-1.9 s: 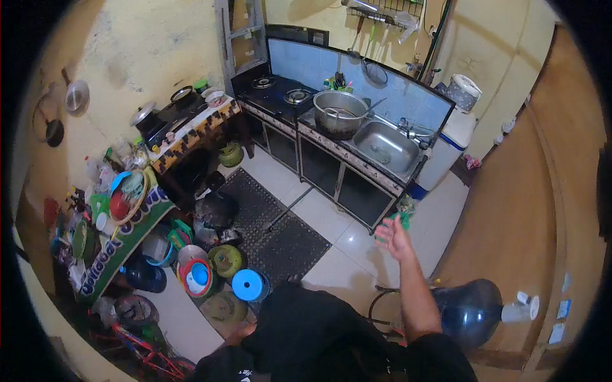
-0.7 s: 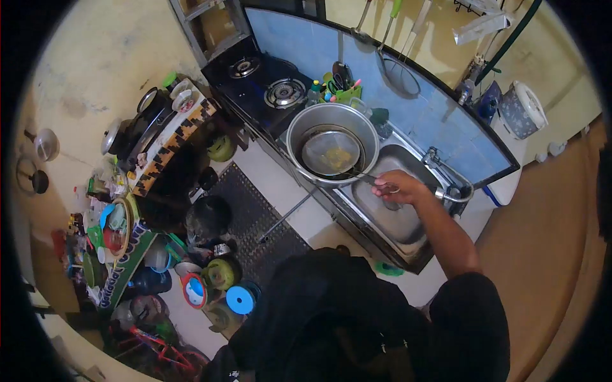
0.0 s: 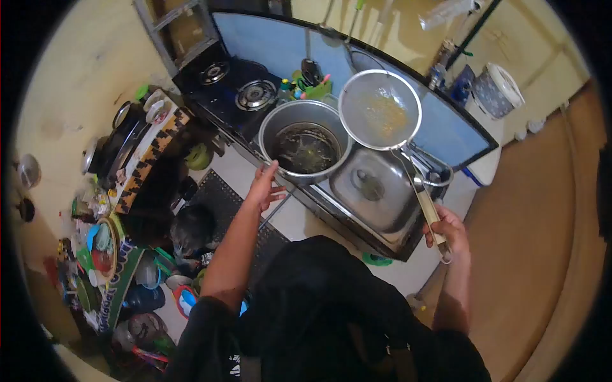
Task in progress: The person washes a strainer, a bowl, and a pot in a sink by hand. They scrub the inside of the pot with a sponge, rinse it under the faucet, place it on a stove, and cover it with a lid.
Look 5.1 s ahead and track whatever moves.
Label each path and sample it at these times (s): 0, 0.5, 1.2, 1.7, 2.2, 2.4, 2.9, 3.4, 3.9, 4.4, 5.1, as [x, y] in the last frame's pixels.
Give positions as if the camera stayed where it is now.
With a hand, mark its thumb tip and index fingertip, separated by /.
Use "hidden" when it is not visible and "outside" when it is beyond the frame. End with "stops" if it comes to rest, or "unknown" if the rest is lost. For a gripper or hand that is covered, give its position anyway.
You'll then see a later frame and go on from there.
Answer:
large metal pot: [305, 141] [300, 147] [277, 165] [284, 155] [291, 139] [291, 137] [290, 136] [296, 141] [330, 136] [357, 151] [360, 154]
long-handled mesh strainer: [380, 111] [404, 163] [342, 124] [278, 154] [302, 141] [291, 144] [292, 142] [297, 144] [331, 139] [355, 151] [354, 159]
clear glass bowl: [368, 183] [368, 183] [368, 183] [368, 183] [368, 183] [368, 183] [368, 183] [367, 181] [379, 195] [418, 205] [412, 185]
metal spoon: [367, 182] [367, 182] [367, 182] [367, 182] [367, 182] [367, 182] [367, 182] [366, 185] [383, 203] [422, 211] [417, 189]
left hand: [274, 161]/[265, 166] [276, 178]/[272, 166] [249, 203]/[242, 192] [254, 184]/[255, 178] [259, 158]/[263, 153] [256, 146]/[260, 144] [250, 140]/[253, 147] [262, 140]/[261, 130] [296, 120]/[293, 105] [328, 128]/[331, 111] [350, 120]/[357, 109]
right hand: [434, 222]/[424, 204] [409, 246]/[405, 235] [406, 248]/[394, 231] [320, 224]/[316, 224] [318, 178]/[316, 186] [333, 170]/[328, 184] [380, 185]/[384, 189] [376, 192]/[374, 195] [395, 218]/[394, 216] [435, 229]/[433, 226] [433, 204]/[429, 202]

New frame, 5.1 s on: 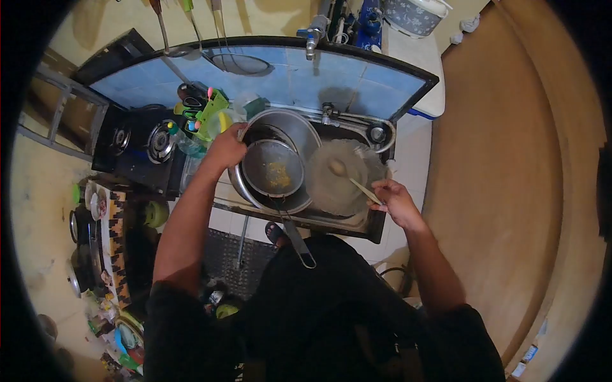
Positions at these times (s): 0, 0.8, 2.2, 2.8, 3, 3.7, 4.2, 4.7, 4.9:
large metal pot: [277, 160] [311, 172] [317, 176] stops
long-handled mesh strainer: [274, 169] [309, 179] [316, 180] stops
clear glass bowl: [344, 177] [342, 166] [296, 153] [295, 150] [296, 143] [291, 151] [320, 144] [311, 148] [297, 145]
metal spoon: [352, 180] [342, 170] hidden hidden hidden hidden hidden hidden hidden
left hand: [242, 142]/[245, 121] [276, 163]/[277, 144] [292, 166]/[289, 154] [288, 165]/[284, 151] [287, 158]/[285, 146] [271, 152]/[271, 142] [324, 141]/[313, 121] [315, 128]/[320, 130] [295, 130]/[300, 124]
right hand: [378, 187]/[374, 184] [373, 165]/[372, 168] [332, 159]/[335, 155] [286, 50]/[300, 38] [283, 53]/[297, 37] [306, 144]/[306, 117] [328, 151]/[330, 133] [317, 163]/[317, 137] [304, 141]/[303, 120]

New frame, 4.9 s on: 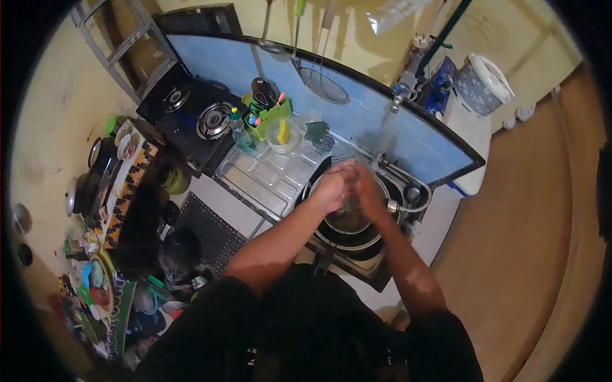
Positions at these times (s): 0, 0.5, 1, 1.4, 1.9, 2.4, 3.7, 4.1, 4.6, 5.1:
clear glass bowl: [348, 179] [359, 183] [356, 182] [354, 186] [367, 184] [364, 187] [346, 183] [349, 187] [340, 177] [342, 177]
left hand: [352, 165]/[358, 161] [337, 155]/[341, 166] [343, 171]/[342, 162] [332, 173]/[332, 165] [377, 187]/[374, 164] [347, 182]/[341, 167] [334, 194]/[338, 172] [333, 197]/[338, 177] [333, 182]/[326, 161] [328, 194]/[332, 172]
right hand: [355, 178]/[361, 159] [379, 159]/[370, 159] [350, 189]/[351, 171] [375, 177]/[383, 159] [388, 187]/[392, 173] [384, 191]/[387, 180] [342, 193]/[346, 169] [351, 183]/[358, 163] [343, 201]/[343, 188] [408, 89]/[406, 79]

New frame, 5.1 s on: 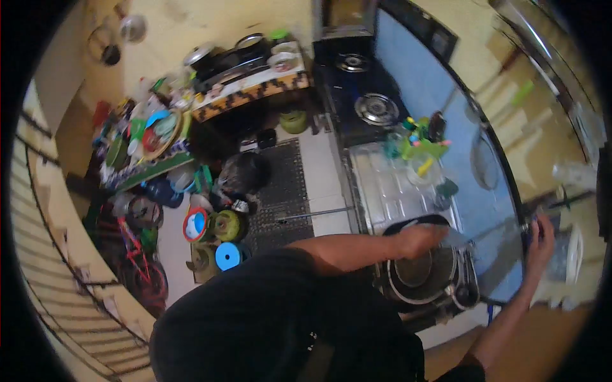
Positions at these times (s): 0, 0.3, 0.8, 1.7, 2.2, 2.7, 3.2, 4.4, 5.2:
clear glass bowl: [447, 241] [435, 247] [423, 270] [216, 103] [156, 122] [159, 122] [162, 126] [164, 126] [158, 122]
left hand: [428, 242]/[445, 231] [408, 250]/[434, 233] [394, 257]/[413, 248] [185, 255]/[183, 256] [219, 213]/[221, 216] [214, 191]/[217, 195] [218, 196]/[222, 201] [216, 212]/[221, 220] [179, 123]/[179, 124]
right hand: [536, 222]/[539, 214] [533, 213]/[534, 211] [465, 269]/[444, 255] [225, 98]/[226, 98] [159, 119]/[160, 121] [153, 121]/[154, 123] [154, 122]/[154, 126] [160, 123]/[162, 128] [161, 118]/[162, 122]

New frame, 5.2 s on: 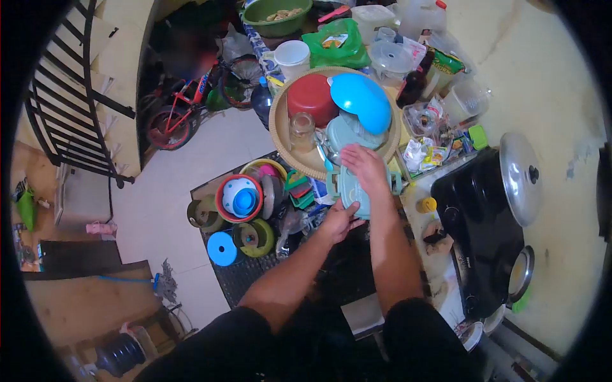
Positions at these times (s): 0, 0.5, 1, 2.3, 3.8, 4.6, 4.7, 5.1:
pale green lunch box: [361, 189] [339, 132] [342, 140] [346, 180] stops
left hand: [357, 201]/[357, 192] [325, 152]/[323, 141] [283, 214]/[283, 207] [245, 321]/[245, 317] unknown
right hand: [360, 143]/[352, 145] [369, 144]/[375, 131] [366, 150]/[371, 143] outside outside outside stops

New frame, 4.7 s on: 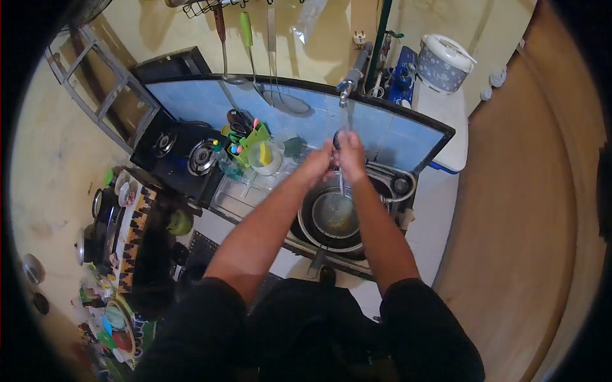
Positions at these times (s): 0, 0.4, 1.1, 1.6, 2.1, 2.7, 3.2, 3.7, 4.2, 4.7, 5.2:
long-handled mesh strainer: [336, 214] [336, 214] [336, 214] [336, 214] [336, 214] [336, 214] [336, 214] [336, 214] [338, 216] [334, 213] [326, 181]
metal spoon: [339, 160] [335, 157] [333, 164] [328, 170] [334, 175] [324, 156] [252, 124] hidden hidden hidden hidden
left hand: [329, 134]/[337, 152] [328, 143]/[341, 167] [336, 155]/[342, 156] [338, 154]/[339, 159] [347, 142]/[351, 146] [309, 137]/[327, 142] [250, 188]/[243, 180] [214, 299]/[220, 300] [265, 243]/[270, 242] [328, 238]/[330, 251] [289, 232]/[297, 238]
right hand: [337, 134]/[334, 131] [343, 138]/[338, 138] [344, 141]/[336, 142] [338, 142]/[339, 142] [335, 90]/[334, 76] [335, 133]/[348, 119] [250, 120]/[251, 118] [244, 134]/[247, 125] [310, 264]/[326, 260] [312, 258]/[309, 253] [333, 87]/[344, 73]

